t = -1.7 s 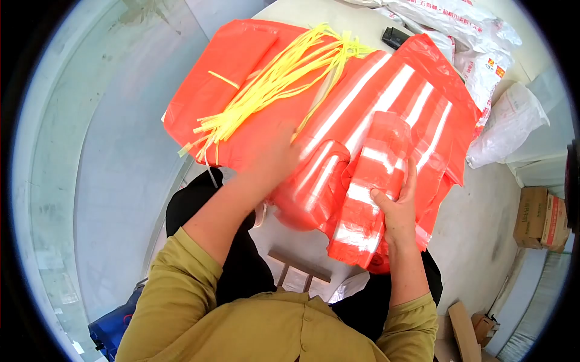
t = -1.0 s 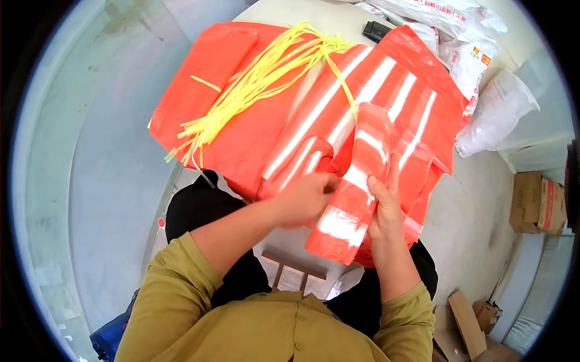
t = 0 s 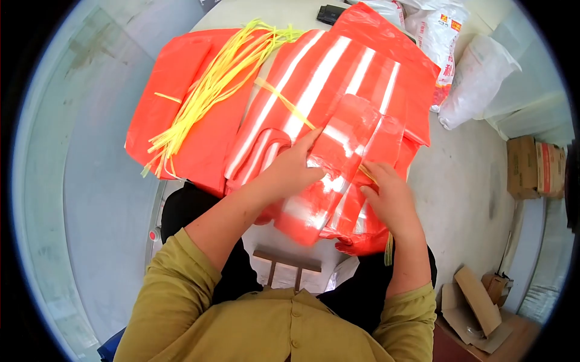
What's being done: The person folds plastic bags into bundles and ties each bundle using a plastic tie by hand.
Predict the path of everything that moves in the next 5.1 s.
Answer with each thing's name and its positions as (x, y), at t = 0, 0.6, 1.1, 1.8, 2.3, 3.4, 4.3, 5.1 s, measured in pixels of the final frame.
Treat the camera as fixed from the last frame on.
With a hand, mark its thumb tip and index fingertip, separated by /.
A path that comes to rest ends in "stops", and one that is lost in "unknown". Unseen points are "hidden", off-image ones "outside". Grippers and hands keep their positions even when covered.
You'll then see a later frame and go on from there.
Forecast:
folded red plastic bag bundle with white stripes: (330, 168) (328, 169) (327, 171) (320, 168) (323, 170) (316, 172) stops
yellow plastic tie: (362, 168) (362, 175) (334, 158) (328, 132) (315, 150) (318, 164) (316, 159) (312, 157)
left hand: (324, 172)/(319, 134) (318, 171)/(311, 148) (320, 172)/(311, 149) (288, 144)/(290, 137) (316, 161)/(325, 149) (307, 165)/(304, 166) (298, 152)/(284, 151) (309, 163)/(292, 170)
right hand: (366, 188)/(367, 163) (376, 181)/(378, 177) (356, 164)/(343, 154) (334, 161)/(329, 145) (319, 161)/(319, 150) (325, 163)/(321, 156) (334, 166)/(339, 166) (312, 168)/(319, 174)

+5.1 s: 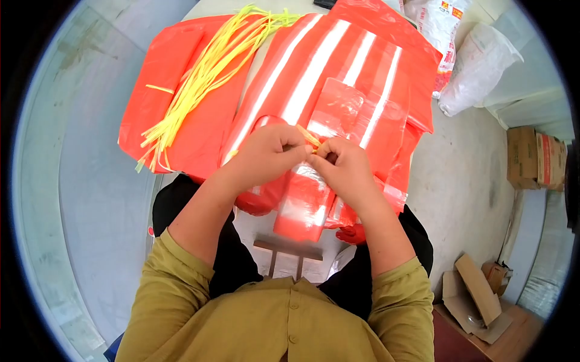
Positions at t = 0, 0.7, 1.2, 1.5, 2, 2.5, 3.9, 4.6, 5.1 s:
folded red plastic bag bundle with white stripes: (316, 161) (316, 161) (316, 161) (316, 161) (316, 161) (316, 161) (293, 160) (323, 167) (324, 165)
yellow plastic tie: (313, 145) (320, 145) (318, 150) (316, 151) (320, 152) (318, 150) (298, 150) (320, 156) (325, 157)
left hand: (310, 152)/(292, 159) (314, 147)/(309, 149) (311, 155)/(307, 153) (307, 152)/(304, 149) (306, 151)/(304, 150) (309, 150)/(305, 148) (272, 143)/(295, 148) (310, 197)/(311, 178) (307, 198)/(307, 175)
right hand: (313, 156)/(320, 162) (319, 151)/(317, 146) (322, 153)/(316, 136) (319, 154)/(317, 140) (325, 158)/(326, 140) (319, 157)/(320, 139) (341, 160)/(346, 128) (335, 163)/(348, 121) (309, 147)/(323, 111)

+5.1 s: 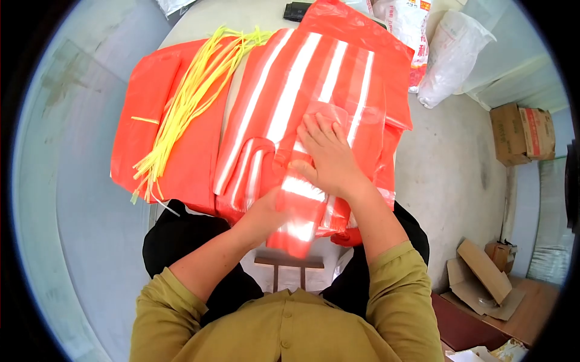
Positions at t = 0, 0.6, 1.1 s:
folded red plastic bag bundle with white stripes: (310, 177) (313, 186) (402, 270)
yellow plastic tie: (310, 170) (316, 171) (411, 256)
left hand: (298, 211)/(295, 189) (298, 215)/(302, 196) (336, 290)/(332, 251)
right hand: (294, 162)/(302, 126) (341, 191)/(351, 158) (401, 292)/(417, 256)

